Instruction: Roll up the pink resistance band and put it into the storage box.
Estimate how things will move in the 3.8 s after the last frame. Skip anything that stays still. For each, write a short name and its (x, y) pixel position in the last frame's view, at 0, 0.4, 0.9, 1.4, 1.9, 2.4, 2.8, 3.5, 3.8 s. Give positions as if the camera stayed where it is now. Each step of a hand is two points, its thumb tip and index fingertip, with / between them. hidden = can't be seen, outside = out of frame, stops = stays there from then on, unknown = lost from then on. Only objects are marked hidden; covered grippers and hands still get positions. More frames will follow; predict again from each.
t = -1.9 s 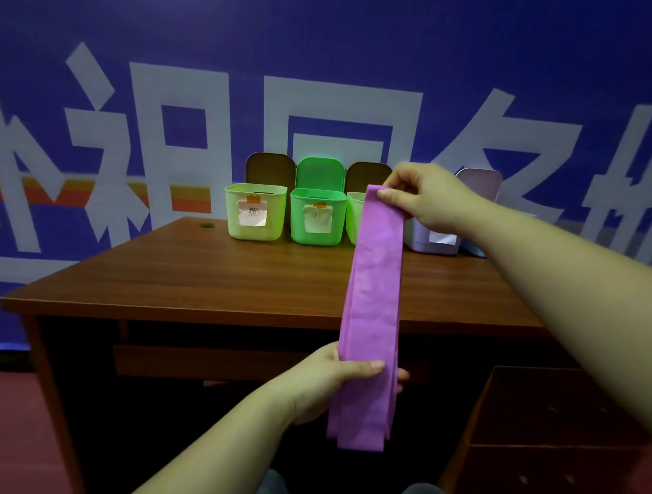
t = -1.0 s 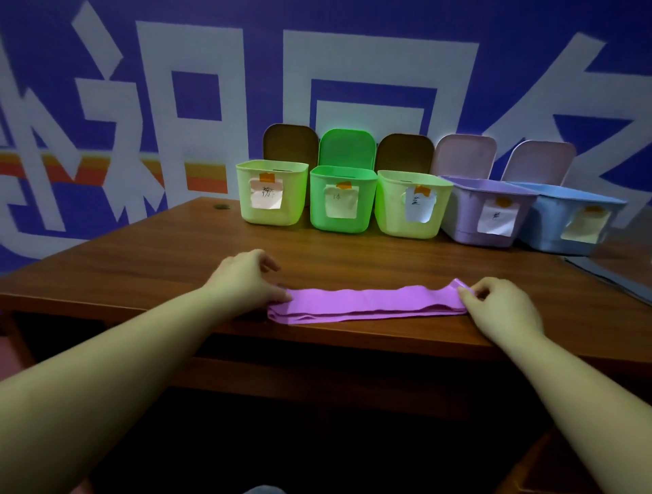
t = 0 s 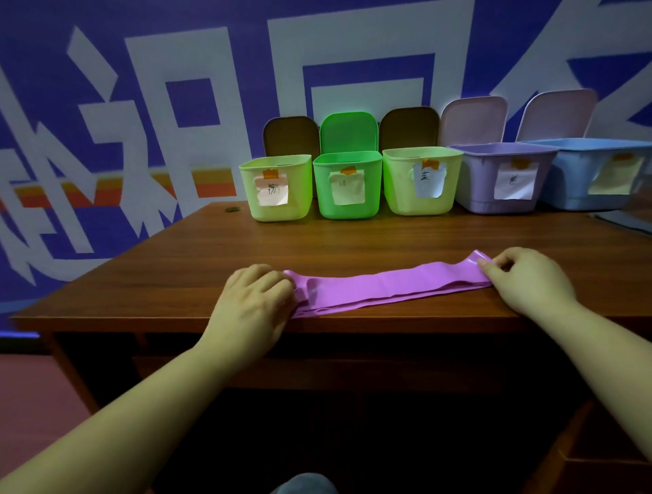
left hand: (293, 301)/(286, 302) (291, 308)/(280, 309) (279, 270)/(278, 272) (282, 290)/(277, 291) (293, 288)/(285, 284) (293, 286)/(291, 285) (291, 264)/(287, 262) (294, 299)/(281, 300) (292, 293)/(285, 287)

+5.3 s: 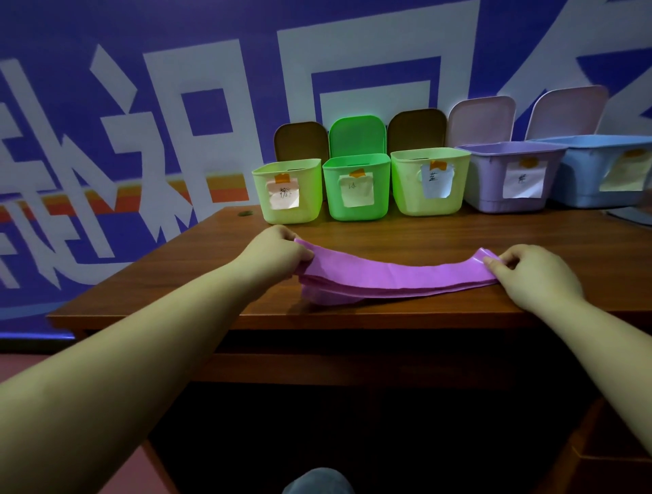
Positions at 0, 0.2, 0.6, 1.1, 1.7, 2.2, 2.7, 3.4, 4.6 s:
pink resistance band: (392, 279) (394, 286) (391, 283) (389, 272) (389, 278) (391, 286) (386, 258) (392, 297) (415, 394)
left hand: (309, 253)/(307, 250) (309, 264)/(308, 264) (305, 268)/(309, 270) (304, 253)/(308, 261) (304, 271)/(301, 271) (309, 287)/(292, 295) (287, 257)/(286, 222) (292, 344)/(289, 331) (436, 323)/(459, 349)
right hand: (485, 257)/(497, 269) (483, 258)/(496, 271) (484, 256)/(496, 269) (483, 256)/(495, 268) (483, 256)/(495, 269) (484, 257)/(495, 269) (498, 251)/(502, 254) (504, 234)/(502, 228) (393, 256)/(394, 258)

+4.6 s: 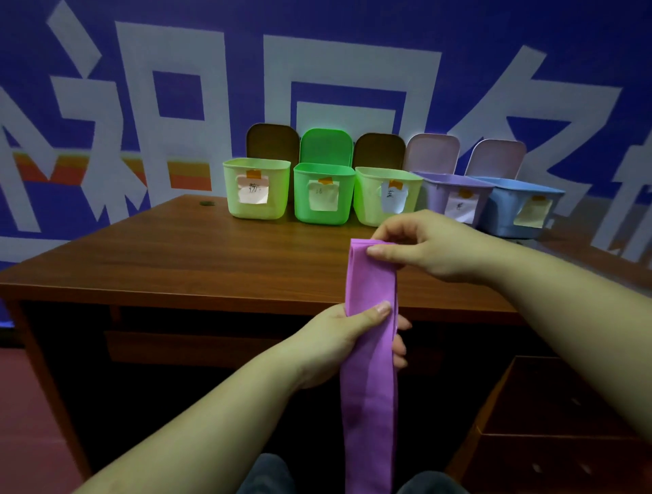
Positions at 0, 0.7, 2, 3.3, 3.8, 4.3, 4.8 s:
pink resistance band: (370, 362) (358, 300) (352, 317) (353, 311) (353, 312) (353, 315) (352, 318)
left hand: (391, 306)/(406, 328) (375, 310)/(398, 318) (319, 286)/(313, 307) (361, 239)/(356, 236) (360, 253)/(356, 245) (356, 245)/(359, 243) (350, 256)/(358, 240)
right hand: (362, 251)/(362, 254) (362, 191)/(359, 195) (363, 239)/(364, 242) (367, 234)/(364, 235) (365, 245)/(368, 240) (364, 246)/(363, 246) (363, 255)/(364, 250)

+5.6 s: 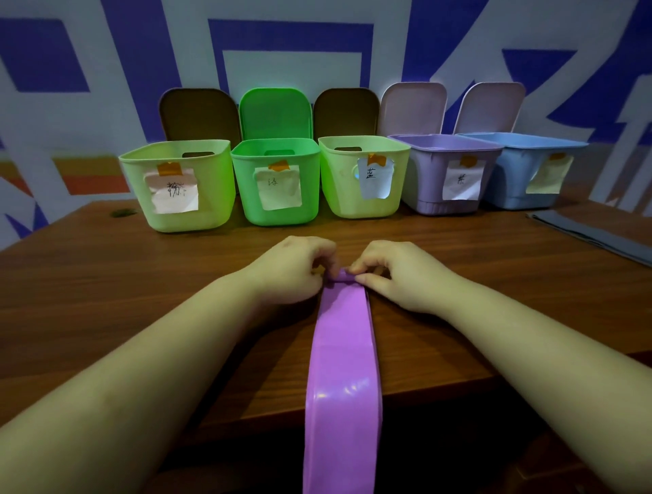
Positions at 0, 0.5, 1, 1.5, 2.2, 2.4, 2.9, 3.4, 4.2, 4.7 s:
pink resistance band: (343, 379) (342, 379) (341, 382) (341, 383) (338, 389) (338, 388) (337, 393) (341, 393) (341, 402) (340, 414)
left hand: (316, 275)/(334, 275) (343, 268)/(342, 253) (345, 280)/(342, 271) (344, 274)/(345, 257) (342, 297)/(339, 284) (340, 287)/(339, 274) (337, 317)/(331, 299) (339, 330)/(337, 304) (345, 365)/(343, 327) (345, 363)/(340, 325)
right hand: (355, 277)/(348, 272) (355, 273)/(348, 271) (343, 273)/(343, 255) (344, 286)/(349, 278) (344, 294)/(346, 281) (347, 302)/(349, 289) (341, 318)/(349, 299) (346, 321)/(355, 307) (341, 354)/(341, 325) (342, 361)/(347, 323)

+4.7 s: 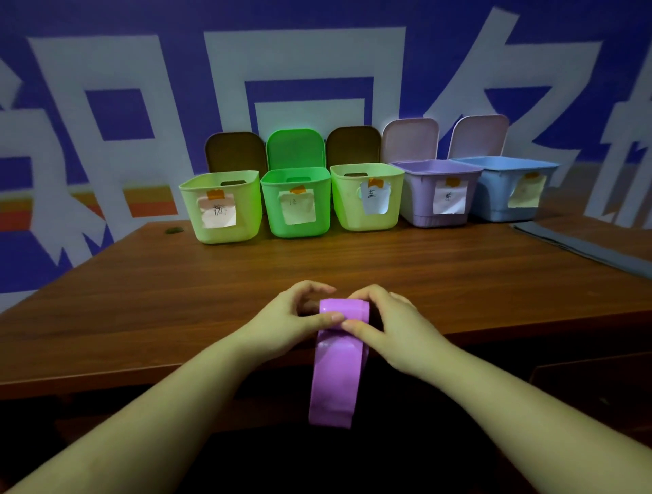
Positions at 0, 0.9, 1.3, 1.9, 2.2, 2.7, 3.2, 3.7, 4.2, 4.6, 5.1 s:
pink resistance band: (339, 354) (409, 486) (385, 480) (389, 493) (387, 459) (376, 457) (372, 423) (376, 429) (387, 370) (382, 389) (387, 395)
left hand: (343, 317)/(340, 295) (438, 424)/(468, 409) (409, 346)/(448, 367) outside/(458, 378) (397, 372)/(447, 376) (382, 353)/(437, 360) (395, 395)/(439, 419) (395, 409)/(426, 380) (392, 395)/(416, 357) (387, 374)/(409, 331) (363, 289)/(396, 331)
right hand: (340, 317)/(346, 295) (418, 392)/(389, 324) (371, 421)/(375, 340) (387, 468)/(348, 316) (383, 432)/(353, 329) (383, 485)/(344, 331) outside/(357, 291) outside/(368, 329) (399, 434)/(384, 311) outside/(362, 311) outside/(351, 308)

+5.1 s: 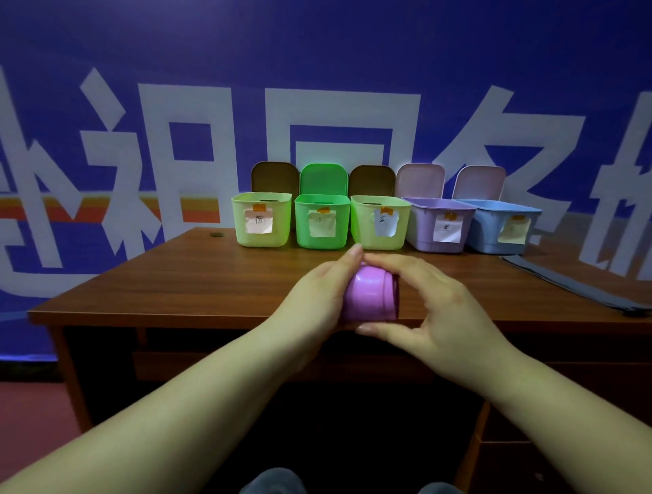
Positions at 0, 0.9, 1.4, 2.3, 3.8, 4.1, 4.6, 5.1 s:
pink resistance band: (370, 293) (370, 288) (380, 289) (389, 218) (374, 110) (405, 117) (439, 149) (425, 211)
left hand: (363, 246)/(379, 273) (383, 282)/(368, 275) (386, 265)/(374, 271) (386, 196)/(390, 217) (372, 102)/(370, 105) (401, 117)/(400, 110) (437, 148)/(431, 146) (424, 209)/(422, 211)
right hand: (355, 334)/(356, 252) (383, 244)/(372, 283) (392, 257)/(378, 276) (385, 206)/(387, 197) (380, 113)/(379, 112) (410, 119)/(410, 116) (444, 146)/(441, 147) (428, 210)/(424, 211)

